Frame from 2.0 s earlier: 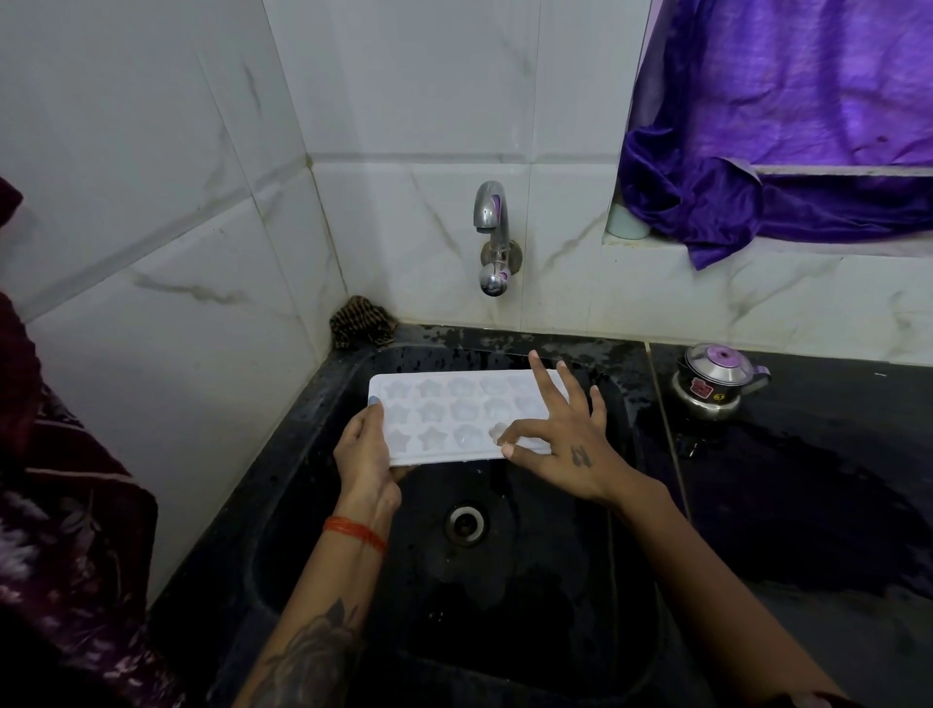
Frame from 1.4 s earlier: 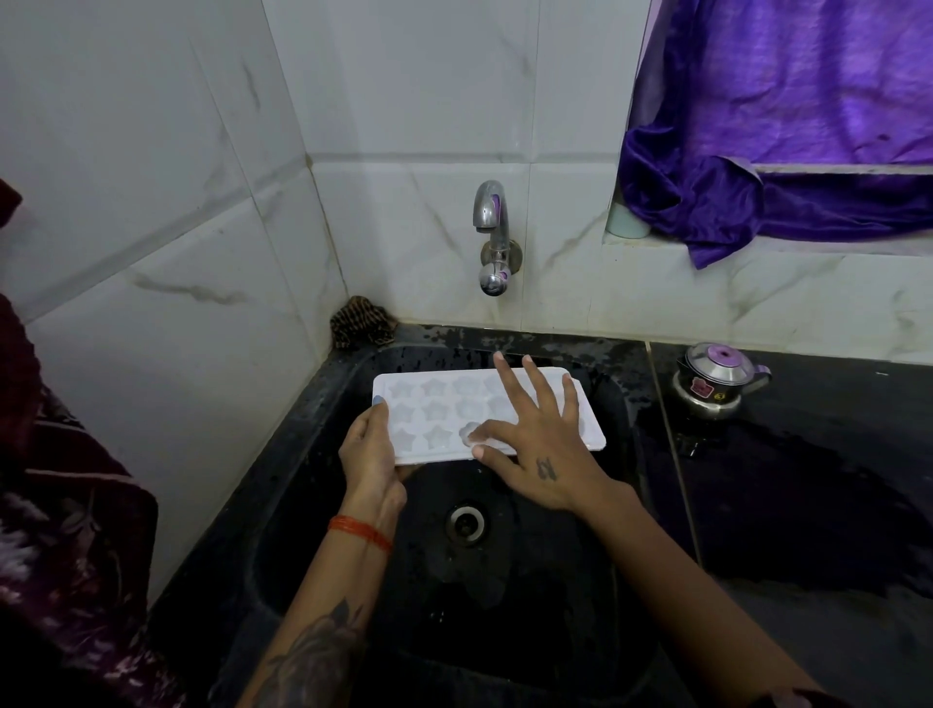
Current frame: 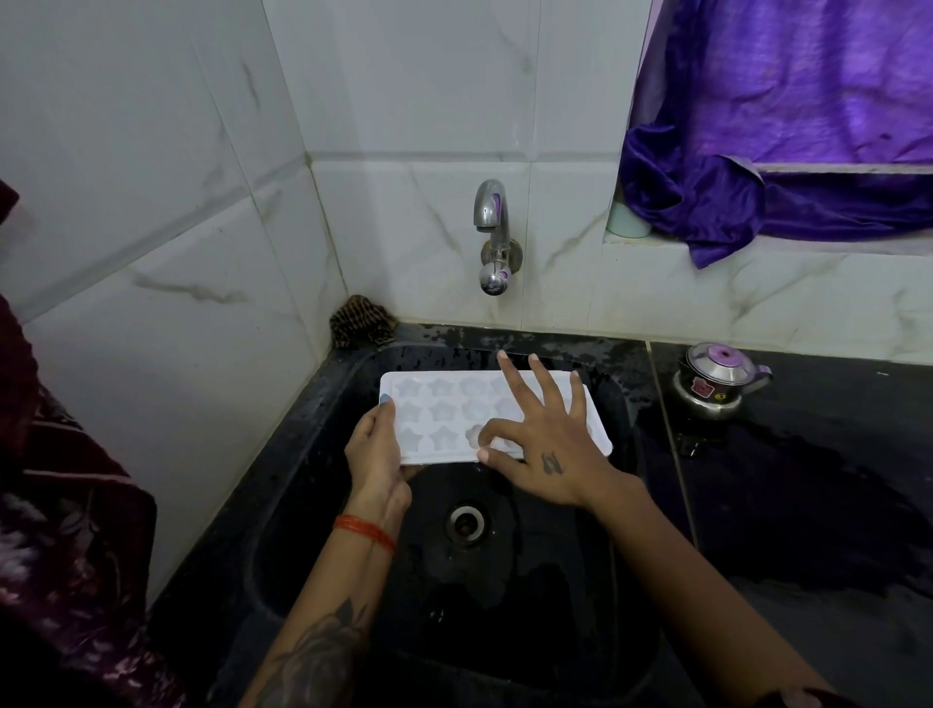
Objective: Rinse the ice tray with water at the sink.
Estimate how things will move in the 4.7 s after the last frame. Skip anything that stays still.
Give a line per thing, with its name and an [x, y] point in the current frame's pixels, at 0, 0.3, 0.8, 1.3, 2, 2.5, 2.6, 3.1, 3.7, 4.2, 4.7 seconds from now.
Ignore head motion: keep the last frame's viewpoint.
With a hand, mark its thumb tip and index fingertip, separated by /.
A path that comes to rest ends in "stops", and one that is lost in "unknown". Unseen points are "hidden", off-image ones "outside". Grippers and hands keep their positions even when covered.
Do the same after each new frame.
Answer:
right hand: [480, 448]/[476, 445] [475, 447]/[467, 448] [458, 439]/[455, 421] [437, 445]/[437, 448] [443, 447]/[443, 449] [440, 440]/[438, 440] [444, 441]/[447, 444] [424, 443]/[415, 445] [422, 447]/[419, 449] [488, 415]/[490, 386] [469, 416]/[493, 373]

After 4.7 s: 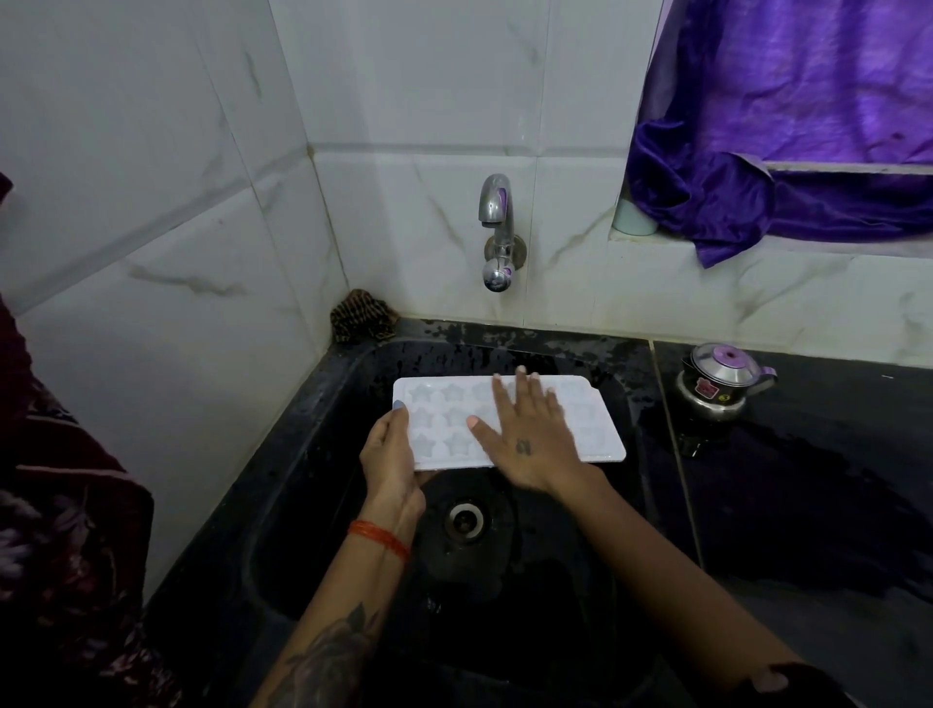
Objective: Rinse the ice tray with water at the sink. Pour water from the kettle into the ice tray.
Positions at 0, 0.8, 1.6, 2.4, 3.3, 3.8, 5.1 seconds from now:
white plastic ice tray: [506, 422] [479, 418] [486, 421] [485, 408] [486, 406] [501, 419] [641, 539]
left hand: [405, 403]/[414, 405] [379, 403]/[389, 407] [391, 424]/[401, 432] [405, 451]/[404, 453] [407, 447]/[408, 446] [411, 451]/[411, 446] [520, 516]/[519, 515]
right hand: [471, 415]/[496, 371] [497, 447]/[482, 406] [567, 411]/[575, 391] [557, 385]/[560, 366] [567, 389]/[565, 378] [594, 407]/[603, 398] [754, 552]/[757, 545]

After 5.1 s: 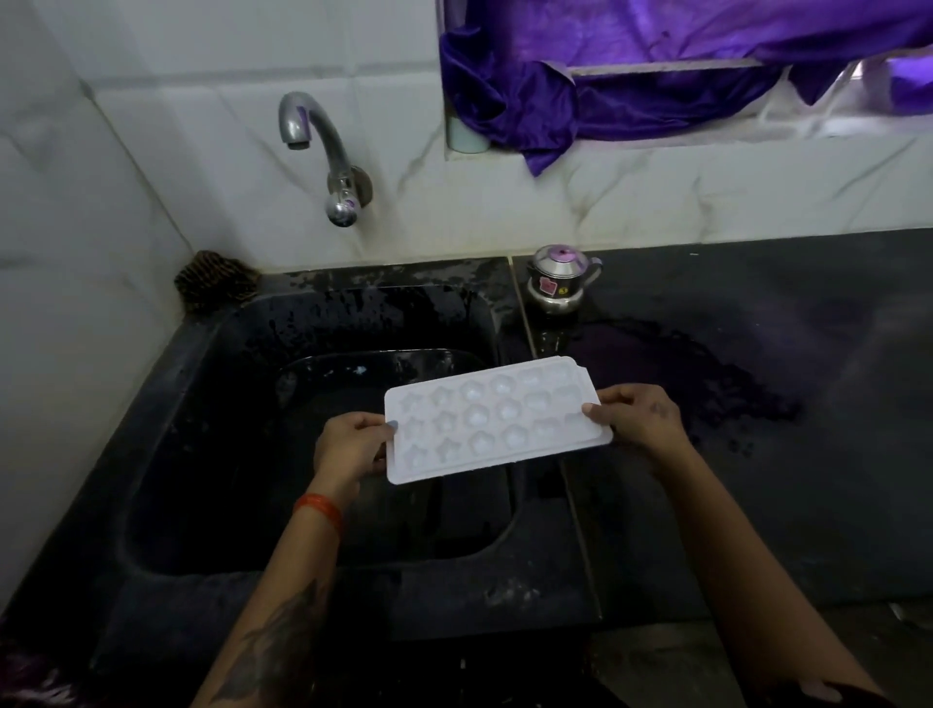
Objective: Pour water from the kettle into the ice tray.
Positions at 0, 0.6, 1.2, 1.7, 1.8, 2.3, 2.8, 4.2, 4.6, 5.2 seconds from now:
white plastic ice tray: [496, 418] [637, 415] stops
small steel kettle: [558, 279] [558, 279] [558, 279] [558, 279] [558, 279] [562, 276] [607, 294] [651, 370] [647, 370] [671, 364]
left hand: [394, 427]/[392, 426] [544, 414]/[540, 412] [559, 361]/[527, 357] [580, 293]/[527, 274] [579, 290]/[524, 272] [582, 293]/[546, 272] [628, 307]/[585, 289] [666, 382]/[652, 372] [666, 380]/[626, 371] [686, 378]/[652, 369]
right hand: [582, 404]/[585, 400] [717, 415]/[720, 415] [707, 370]/[718, 379] [615, 288]/[621, 274] [598, 270]/[607, 259] [579, 260]/[595, 276] [630, 265]/[647, 282] [651, 326]/[685, 349] [660, 331]/[684, 355] [680, 326]/[707, 348]

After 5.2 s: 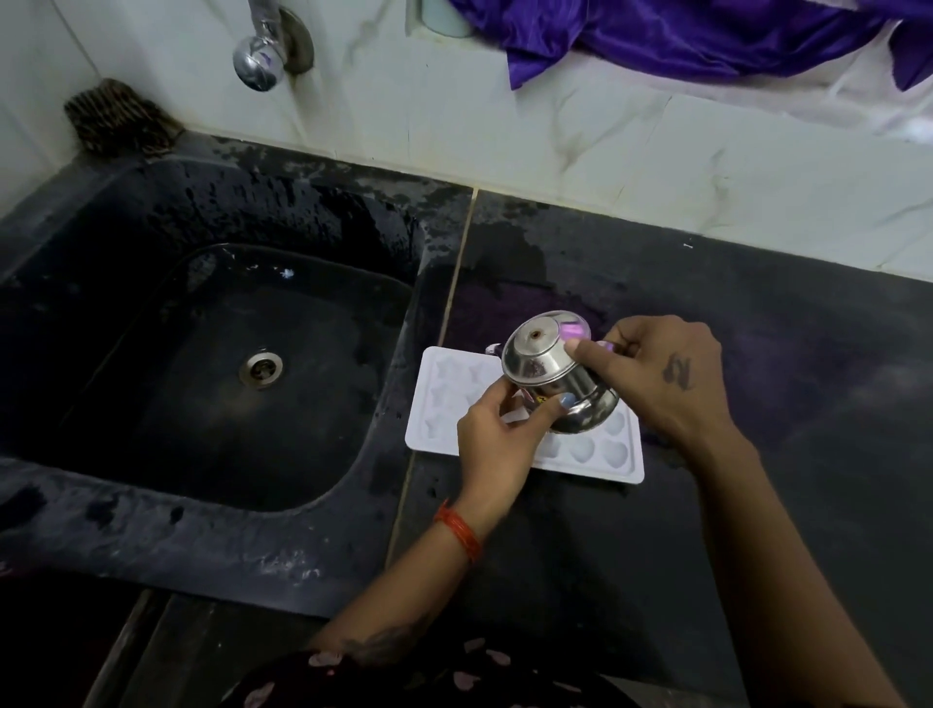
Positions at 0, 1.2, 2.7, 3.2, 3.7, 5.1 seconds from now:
small steel kettle: [560, 371] [592, 370] [637, 385] [649, 389] [648, 387] [679, 398]
left hand: [567, 393]/[542, 368] [604, 393]/[576, 370] [647, 408]/[626, 390] [657, 413]/[638, 399] [660, 413]/[639, 393] [690, 423]/[666, 404]
right hand: [573, 329]/[598, 365] [616, 332]/[633, 367] [670, 352]/[684, 385] [670, 348]/[695, 389] [679, 353]/[695, 388] [714, 362]/[731, 398]

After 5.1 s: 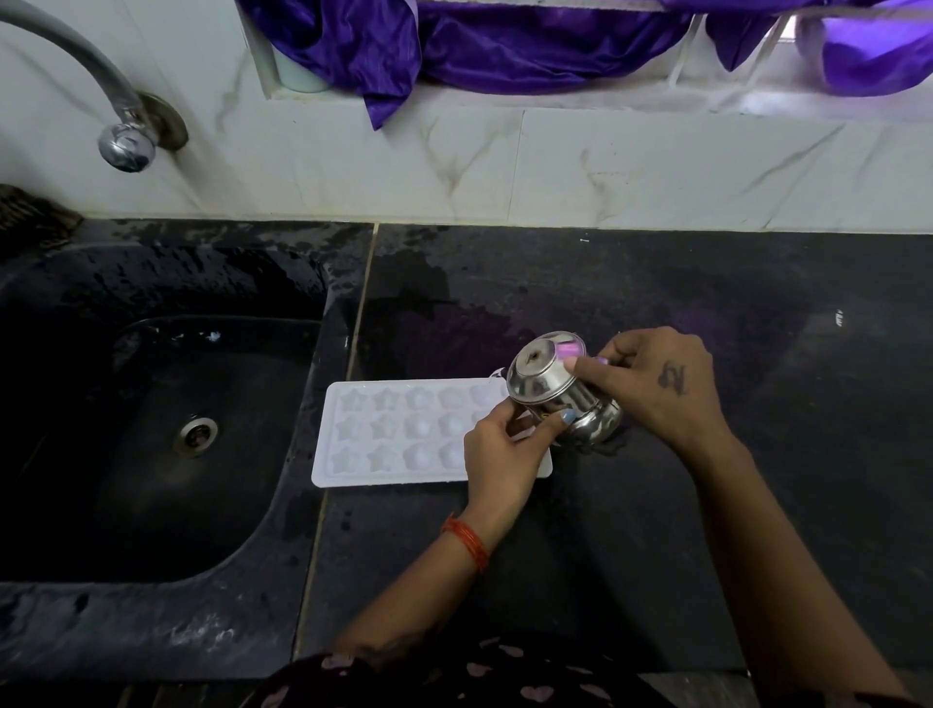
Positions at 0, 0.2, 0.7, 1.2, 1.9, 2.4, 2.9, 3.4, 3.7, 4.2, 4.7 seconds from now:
small steel kettle: [563, 387] [567, 385] [586, 389] [596, 391] [597, 383] [535, 387] [440, 404] [416, 405] [417, 404] [444, 406] [455, 409]
left hand: [569, 410]/[552, 395] [574, 407]/[553, 389] [593, 412]/[570, 399] [604, 414]/[588, 406] [604, 401]/[578, 388] [545, 406]/[521, 387] [446, 424]/[437, 415] [419, 425]/[416, 420] [422, 424]/[419, 419] [453, 424]/[439, 415] [460, 431]/[453, 423]
right hand: [568, 348]/[594, 378] [579, 348]/[596, 378] [595, 350]/[614, 380] [598, 350]/[627, 382] [609, 346]/[627, 372] [542, 349]/[563, 371] [424, 365]/[457, 385] [391, 367]/[423, 379] [392, 368]/[427, 383] [437, 369]/[461, 385] [434, 368]/[468, 389]

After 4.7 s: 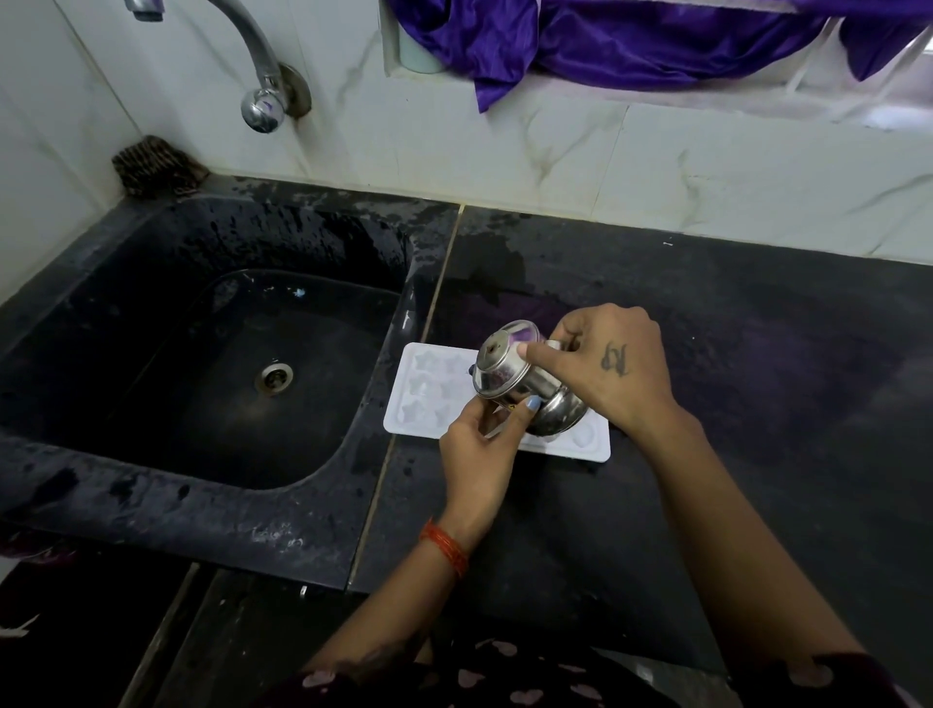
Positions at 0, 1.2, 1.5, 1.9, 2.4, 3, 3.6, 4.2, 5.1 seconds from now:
small steel kettle: [529, 377] [566, 387] [566, 386] [570, 387] [609, 391] [609, 390] [616, 386] [640, 391] [650, 392]
left hand: [529, 399]/[522, 393] [577, 409]/[561, 407] [576, 409]/[562, 404] [574, 410]/[564, 401] [619, 414]/[603, 408] [624, 414]/[608, 413] [623, 411]/[611, 403] [646, 416]/[635, 417] [655, 416]/[646, 409]
right hand: [518, 333]/[547, 357] [563, 342]/[588, 372] [560, 343]/[584, 370] [572, 347]/[595, 372] [614, 352]/[635, 380] [606, 350]/[632, 374] [626, 350]/[642, 376] [645, 353]/[668, 382] [660, 354]/[677, 383]

